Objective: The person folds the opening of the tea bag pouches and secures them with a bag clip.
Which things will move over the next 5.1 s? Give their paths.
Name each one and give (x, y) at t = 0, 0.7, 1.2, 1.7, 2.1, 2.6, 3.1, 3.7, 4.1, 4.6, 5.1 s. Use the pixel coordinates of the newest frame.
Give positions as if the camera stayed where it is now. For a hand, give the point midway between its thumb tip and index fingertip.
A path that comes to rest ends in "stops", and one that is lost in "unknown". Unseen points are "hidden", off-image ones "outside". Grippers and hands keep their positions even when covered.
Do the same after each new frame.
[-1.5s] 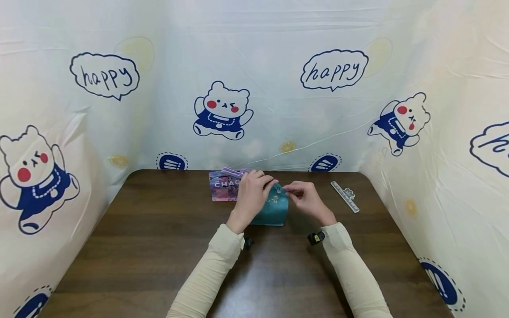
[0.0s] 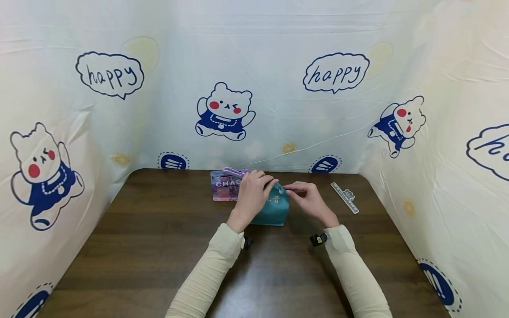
white bag clip: (345, 198) (345, 198) (345, 198) (345, 198) (343, 196) (344, 196) (330, 190) (306, 194) (299, 194) stops
right hand: (278, 191) (293, 189) (313, 185) (336, 185) (339, 197) (340, 192) (323, 185) (299, 188) (292, 192) stops

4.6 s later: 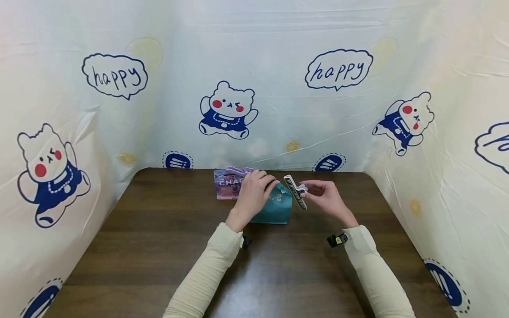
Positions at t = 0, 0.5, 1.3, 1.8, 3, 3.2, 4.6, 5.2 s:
white bag clip: (297, 192) (298, 192) (298, 194) (296, 193) (289, 188) (288, 189) (281, 185) (279, 184)
left hand: (271, 183) (271, 183) (271, 183) (272, 183) (269, 180) (267, 179) (259, 178) (258, 179)
right hand: (295, 190) (296, 191) (295, 192) (294, 191) (286, 187) (286, 187) (281, 183) (279, 182)

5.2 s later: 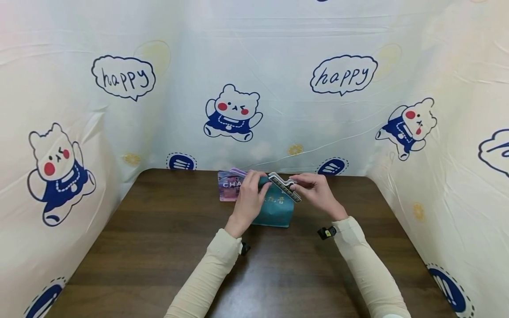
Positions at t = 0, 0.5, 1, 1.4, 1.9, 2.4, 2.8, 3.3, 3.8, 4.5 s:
teal tea bag pouch: (274, 206) (274, 205) (273, 204) (273, 205) (274, 205) (272, 206) (274, 205) (281, 205) (294, 194) (291, 184)
white bag clip: (285, 186) (285, 186) (283, 184) (283, 184) (283, 186) (282, 183) (284, 184) (293, 181) (305, 171) (301, 162)
left hand: (263, 181) (263, 180) (263, 180) (262, 180) (263, 180) (263, 181) (266, 182) (275, 179) (286, 167) (285, 161)
right hand: (283, 184) (283, 183) (281, 181) (281, 181) (281, 182) (272, 185) (273, 186) (282, 184) (293, 172) (290, 163)

